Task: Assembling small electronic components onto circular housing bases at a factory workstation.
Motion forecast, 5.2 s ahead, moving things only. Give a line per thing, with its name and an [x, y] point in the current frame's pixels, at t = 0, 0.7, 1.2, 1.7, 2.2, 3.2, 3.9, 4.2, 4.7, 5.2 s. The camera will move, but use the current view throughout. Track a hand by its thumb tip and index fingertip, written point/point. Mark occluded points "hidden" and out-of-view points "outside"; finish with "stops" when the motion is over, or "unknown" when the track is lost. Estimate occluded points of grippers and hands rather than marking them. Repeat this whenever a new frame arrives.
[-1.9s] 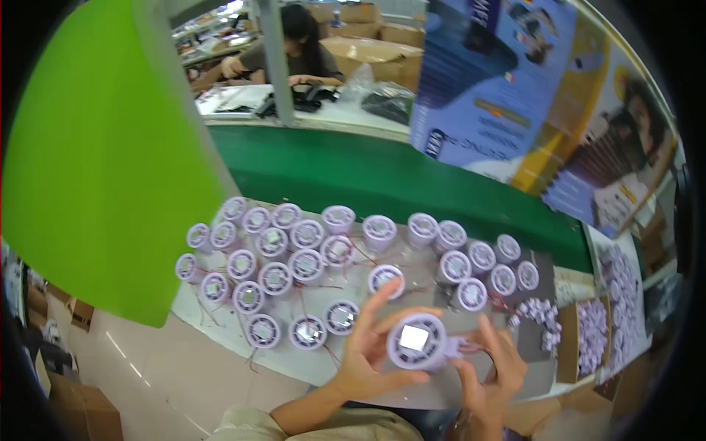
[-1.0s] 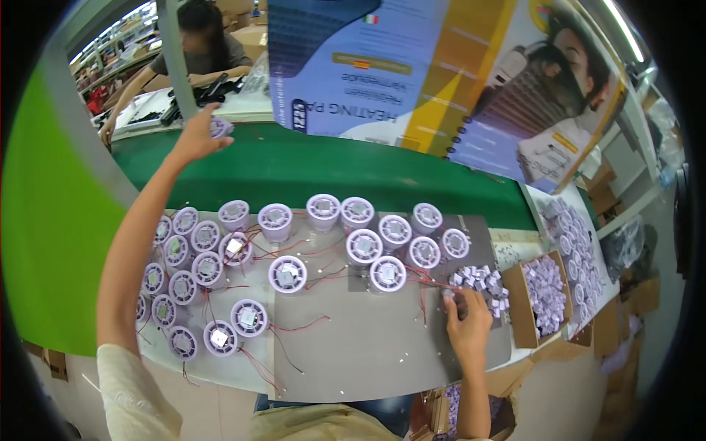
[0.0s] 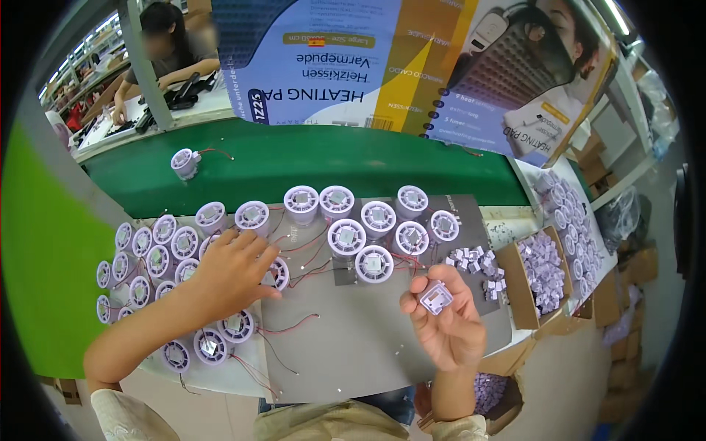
purple round housing with wires: [272, 275] [286, 306] [293, 307] [299, 308] [306, 310] stops
purple round housing with wires: [336, 202] [336, 202] [336, 202] [336, 202] [336, 202] [336, 202] [332, 212] [328, 248] stops
small purple square connector: [436, 298] [410, 327] [404, 333] [370, 348] [387, 325] hidden hidden hidden [390, 354] [408, 337]
left hand: [279, 297]/[276, 252] [313, 330]/[332, 314] [328, 351]/[340, 337] [277, 341]/[303, 323] [314, 311]/[322, 304] [342, 338]/[357, 326] [348, 221]/[347, 210] [349, 209]/[345, 199] [351, 368]/[373, 334] [338, 191]/[344, 171]
right hand: [446, 319]/[428, 263] [427, 339]/[414, 304] [403, 346]/[412, 325] [369, 355]/[366, 343] [381, 336]/[386, 317] [380, 341]/[378, 338] [387, 340]/[385, 341] [379, 341]/[378, 340] [373, 353]/[375, 348] [398, 339]/[395, 323]

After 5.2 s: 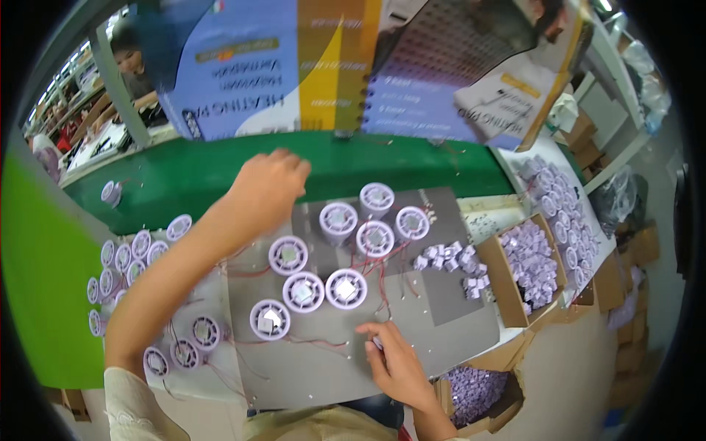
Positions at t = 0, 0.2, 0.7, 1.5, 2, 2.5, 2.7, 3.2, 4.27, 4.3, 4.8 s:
purple round housing with wires: [343, 133] [346, 146] [354, 179] [304, 367] stops
small purple square connector: [377, 343] [405, 338] [439, 331] [422, 363] [403, 361] [403, 364] [421, 359] [413, 372] [394, 378] [393, 379] [387, 379]
left hand: [295, 194]/[300, 173] [333, 129]/[330, 100] [356, 207]/[359, 164] [350, 378]/[361, 356] [345, 377]/[348, 366] [382, 383]/[385, 371] [388, 381]/[388, 372] [388, 378]/[383, 376] [374, 392]/[371, 397] [374, 392]/[371, 396] [379, 388]/[367, 383]
right hand: [367, 345]/[363, 329] [392, 342]/[390, 326] [422, 338]/[435, 328] [423, 378]/[421, 343] [399, 372]/[403, 346] [396, 374]/[407, 351] [410, 369]/[422, 346] [409, 375]/[411, 364] [398, 384]/[394, 367] [397, 383]/[394, 365] [383, 387]/[386, 369]

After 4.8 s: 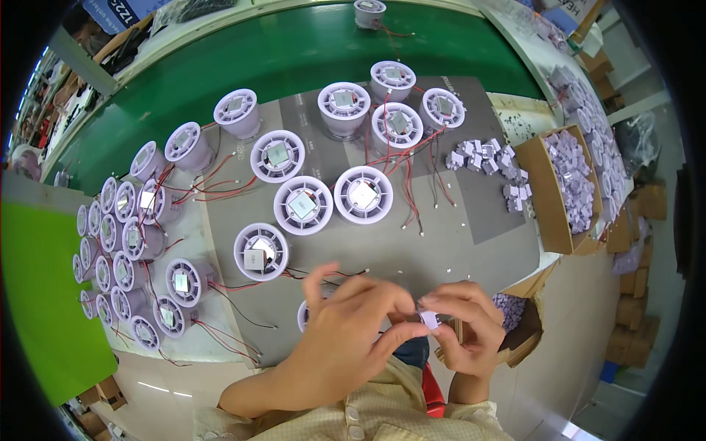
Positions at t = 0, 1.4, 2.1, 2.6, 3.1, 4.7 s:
purple round housing with wires: [318, 315] [327, 344] [326, 383] [308, 392] [321, 391] [149, 117]
small purple square connector: [428, 319] [370, 341] [379, 385] [379, 380] [392, 369] [158, 113]
left hand: [418, 331]/[402, 325] [345, 366]/[342, 310] [379, 385]/[367, 322] [371, 400]/[360, 338] [376, 383]/[356, 335] [153, 125]/[145, 100]
right hand: [423, 330]/[427, 306] [370, 350]/[368, 330] [415, 354]/[406, 340] [391, 363]/[386, 361] [387, 363]/[381, 367] [478, 195]/[489, 163]

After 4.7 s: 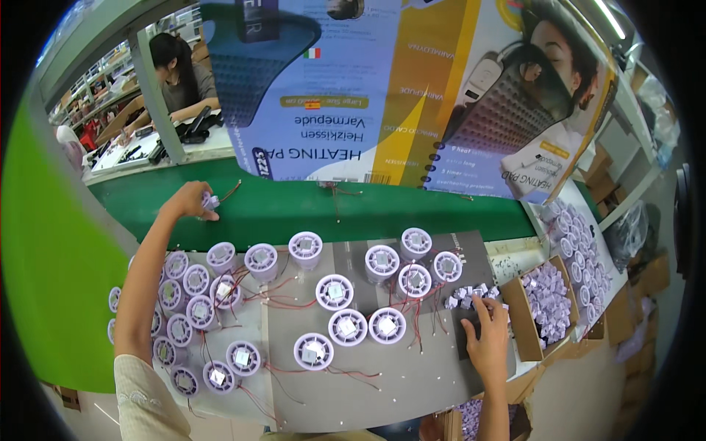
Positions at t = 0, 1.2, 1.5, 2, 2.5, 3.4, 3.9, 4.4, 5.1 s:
purple round housing with wires: [206, 202] [169, 239] stops
purple round housing with wires: [328, 184] [322, 415] [324, 402] [310, 399] stops
small purple square connector: [214, 202] [179, 234] stops
small purple square connector: hidden [390, 414] [393, 405] [415, 390] [420, 385] [418, 381] [404, 381] [396, 391] [391, 393]
left hand: [214, 215]/[211, 189] [323, 431]/[333, 416] [332, 425]/[335, 409] [347, 412]/[358, 394] [375, 404]/[385, 396] [377, 392]/[379, 388] [378, 394]/[379, 388] [377, 395]/[379, 390] [373, 395]/[373, 390]
right hand: [467, 323]/[477, 299] [358, 435]/[366, 413] [373, 431]/[378, 422] [389, 408]/[394, 403] [391, 400]/[393, 390] [419, 384]/[412, 365] [410, 390]/[406, 371] [400, 391]/[392, 379] [381, 402]/[385, 381]

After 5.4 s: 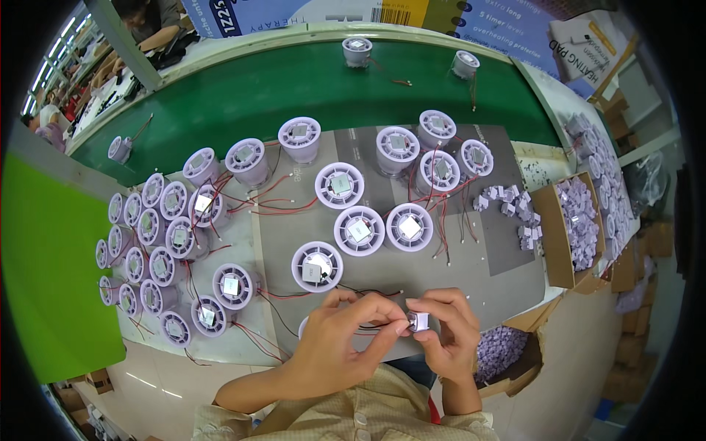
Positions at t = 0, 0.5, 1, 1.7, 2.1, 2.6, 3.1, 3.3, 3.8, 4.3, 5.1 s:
purple round housing with wires: [317, 332] [317, 332] [317, 332] [317, 332] [331, 335] [343, 350] [352, 370] [352, 376] [350, 397] [349, 408] [370, 380]
small purple square connector: [419, 321] [421, 324] [418, 325] [402, 330] [375, 339] [378, 345] [393, 362] [394, 367] [411, 376] [423, 379] [431, 362]
left hand: [400, 329]/[400, 322] [390, 330]/[404, 321] [387, 335]/[401, 323] [374, 343]/[379, 324] [330, 359]/[353, 318] [352, 377]/[352, 318] [362, 392]/[364, 334] [362, 396]/[366, 341] [379, 403]/[385, 347] [385, 415]/[350, 378] [384, 401]/[320, 391]
right hand: [408, 334]/[414, 304] [410, 334]/[414, 308] [410, 336]/[421, 309] [406, 340]/[401, 318] [380, 349]/[374, 327] [380, 354]/[378, 333] [386, 372]/[388, 352] [383, 384]/[388, 368] [418, 380]/[420, 364] [417, 397]/[425, 367] [408, 372]/[420, 370]

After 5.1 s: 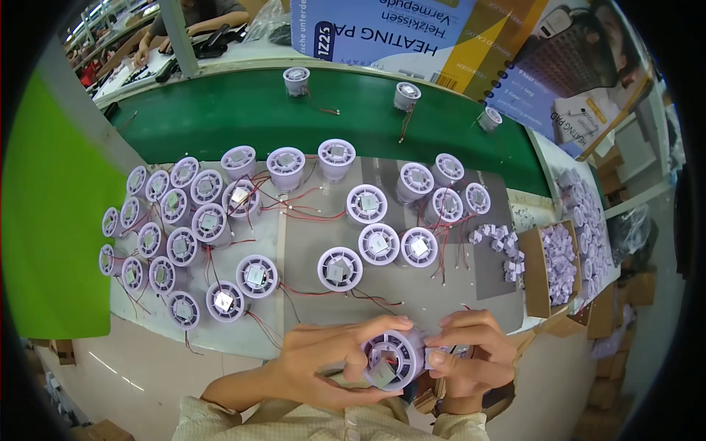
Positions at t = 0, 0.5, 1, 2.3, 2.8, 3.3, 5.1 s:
purple round housing with wires: [390, 359] [387, 360] [364, 348] [179, 123] stops
purple round housing with wires: [296, 80] [296, 80] [296, 80] [252, 90] [255, 116] [328, 337] [348, 321]
small purple square connector: [431, 356] [428, 354] [407, 343] hidden hidden [215, 126] [215, 126]
small purple square connector: hidden hidden hidden [506, 272] [500, 279] [469, 308] [437, 322]
left hand: [393, 386]/[340, 373] [390, 380]/[349, 372] [369, 379]/[343, 353] [242, 102]/[251, 73] [250, 139]/[261, 101] [336, 356]/[340, 336] [423, 326]/[414, 331]
right hand: [416, 359]/[427, 357] [411, 367]/[420, 353] [396, 355]/[416, 322] [504, 275]/[514, 264] [497, 285]/[508, 270] [469, 321]/[468, 291] [429, 331]/[439, 310]

